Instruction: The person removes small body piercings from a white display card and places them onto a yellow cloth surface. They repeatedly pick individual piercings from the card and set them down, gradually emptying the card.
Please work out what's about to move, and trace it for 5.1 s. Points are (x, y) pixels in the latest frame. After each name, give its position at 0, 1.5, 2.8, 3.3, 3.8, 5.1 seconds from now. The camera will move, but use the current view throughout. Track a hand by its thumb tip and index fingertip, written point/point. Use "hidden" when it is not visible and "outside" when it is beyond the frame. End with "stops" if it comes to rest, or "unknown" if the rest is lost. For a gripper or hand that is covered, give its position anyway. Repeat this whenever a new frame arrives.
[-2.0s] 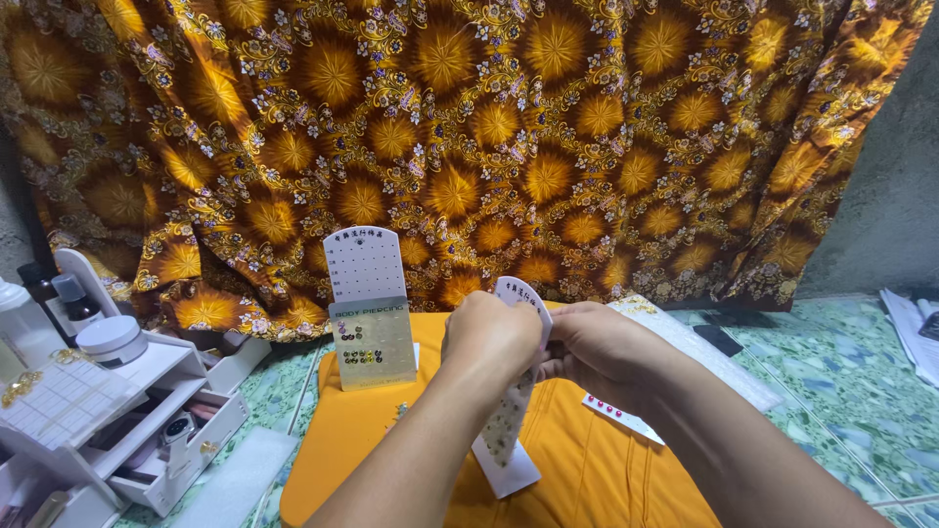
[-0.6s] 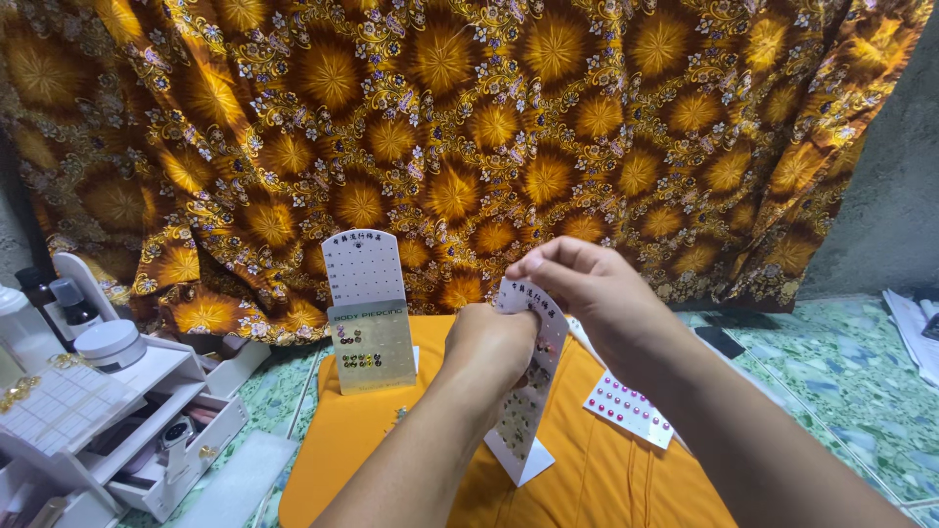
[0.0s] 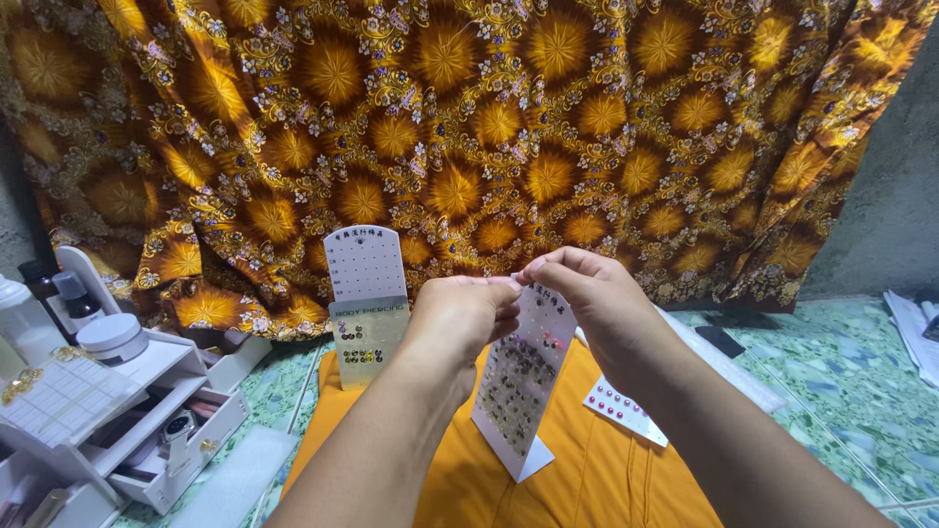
small body piercing stud: (518, 279) (539, 268) (540, 268) (534, 273) (535, 269) (529, 278)
left hand: (515, 285)/(520, 291) (533, 267)/(528, 258) (532, 261)/(531, 255) (523, 265)/(521, 266) (527, 264)/(525, 268) (521, 270)/(522, 272)
right hand: (534, 266)/(528, 277) (552, 265)/(543, 267) (555, 264)/(543, 268) (551, 268)/(542, 269) (550, 264)/(543, 263) (538, 278)/(536, 276)

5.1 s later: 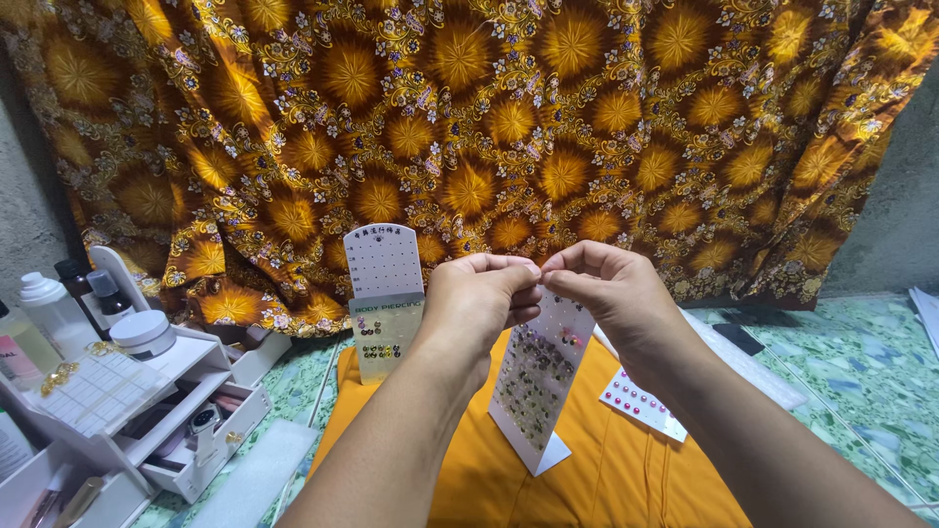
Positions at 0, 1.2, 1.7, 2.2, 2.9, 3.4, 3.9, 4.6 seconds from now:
left hand: (532, 266)/(533, 268) (530, 269)/(531, 271) (455, 280)/(459, 285) (433, 413)/(432, 416) (535, 309)/(524, 319) (555, 332)/(543, 336) (552, 328)/(543, 335) (545, 327)/(543, 326)
right hand: (549, 274)/(546, 272) (545, 276)/(545, 273) (557, 290)/(542, 257) (568, 288)/(558, 286) (578, 282)/(544, 312) (572, 329)/(561, 335) (573, 331)/(576, 348) (582, 338)/(582, 344)

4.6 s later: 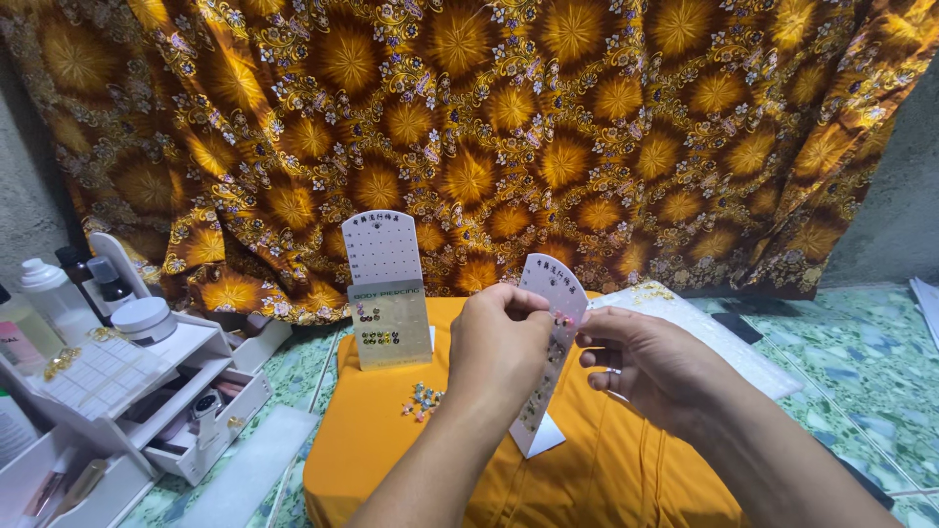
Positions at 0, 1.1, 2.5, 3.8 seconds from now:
right hand: (580, 323)/(580, 329) (563, 318)/(557, 331) (549, 302)/(552, 332) (585, 248)/(581, 264)

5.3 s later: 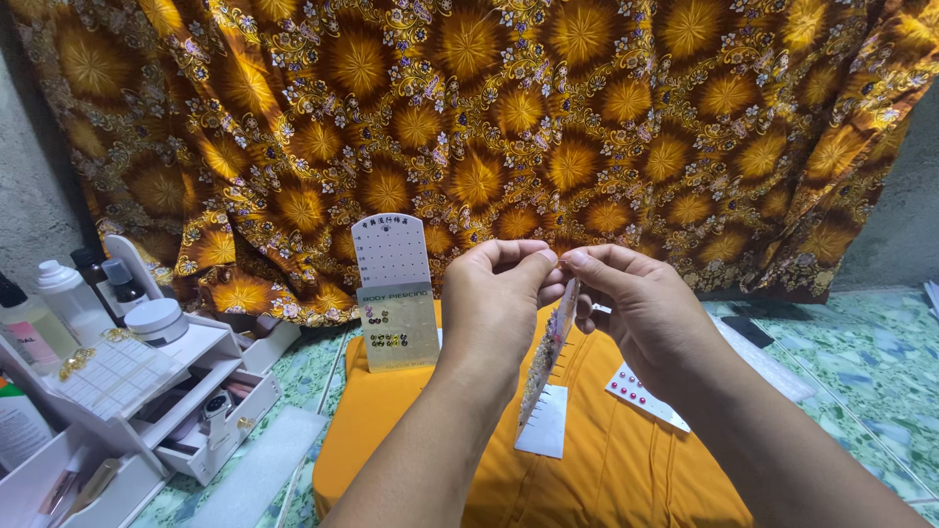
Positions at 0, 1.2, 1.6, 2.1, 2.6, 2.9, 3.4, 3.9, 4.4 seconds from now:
small pink piercing stud: (560, 261) (558, 266) (557, 268) (563, 267) (563, 272) (561, 273) (558, 271) (557, 277) (552, 278)
left hand: (547, 254)/(546, 252) (545, 252)/(547, 253) (547, 254)/(549, 255) (549, 259)/(554, 260) (553, 264)/(555, 264) (556, 266)/(558, 267) (549, 262)/(548, 266) (550, 269)/(550, 271) (540, 263)/(542, 267)
right hand: (583, 252)/(567, 262) (572, 266)/(568, 269) (570, 267)/(568, 270) (573, 264)/(574, 267) (568, 272)/(571, 270) (563, 271)/(568, 268) (561, 275)/(568, 274) stops

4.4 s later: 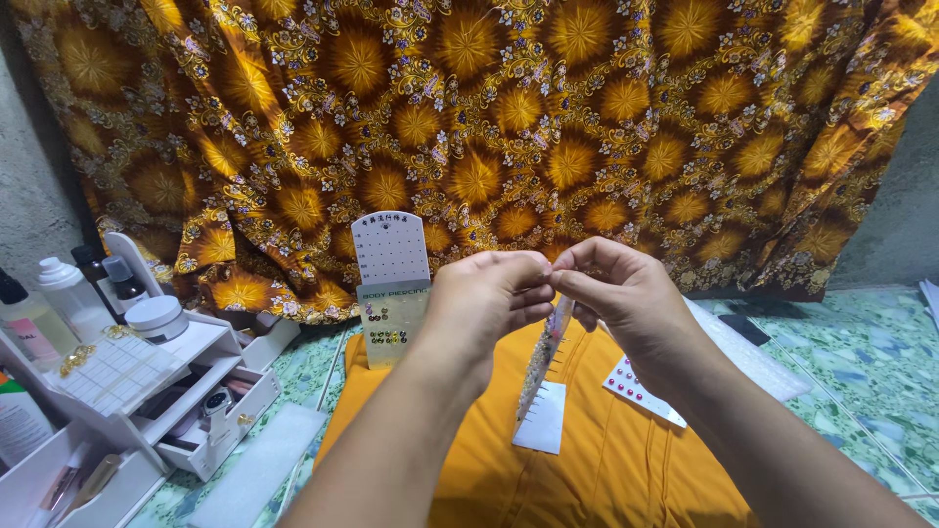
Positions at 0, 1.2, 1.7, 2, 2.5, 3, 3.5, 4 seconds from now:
left hand: (538, 258)/(541, 262) (413, 390)/(410, 387) (538, 322)/(547, 320) (556, 334)/(559, 321) (575, 333)/(561, 328) (573, 321)/(560, 318) (578, 328)/(567, 319) (585, 327)/(563, 326)
right hand: (556, 271)/(558, 272) (575, 271)/(585, 271) (566, 321)/(556, 331) (573, 340)/(563, 339) (581, 334)/(571, 330) (577, 318)/(557, 315) (589, 326)/(573, 315) (587, 318)/(557, 323)

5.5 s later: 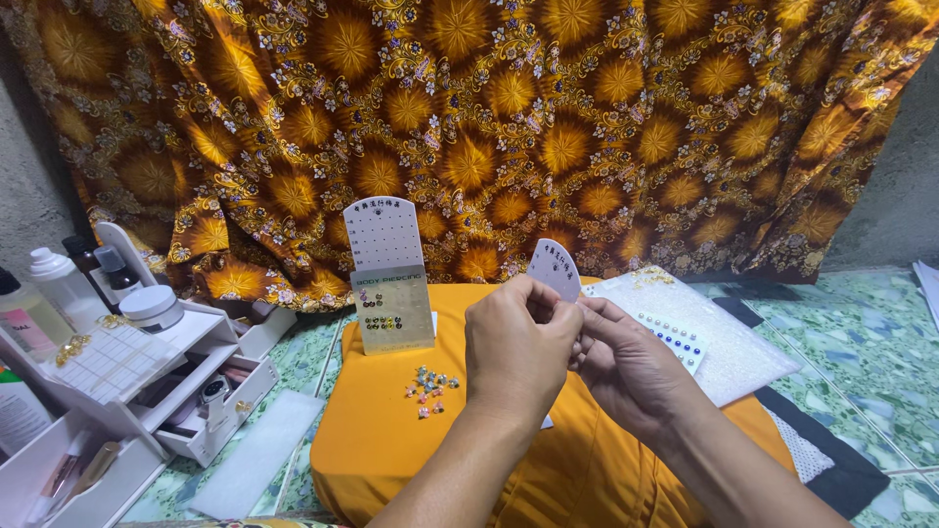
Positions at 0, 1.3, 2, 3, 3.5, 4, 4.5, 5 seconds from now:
left hand: (569, 301)/(554, 309) (560, 299)/(563, 313) (555, 293)/(549, 292) (560, 256)/(559, 258) (561, 252)/(563, 256) (549, 243)/(543, 250) stops
right hand: (584, 308)/(571, 303) (577, 302)/(568, 317) (580, 249)/(568, 260) (577, 248)/(563, 257) (574, 247)/(563, 256) (571, 249)/(560, 258) (574, 257)/(560, 259) (572, 260)/(564, 261)

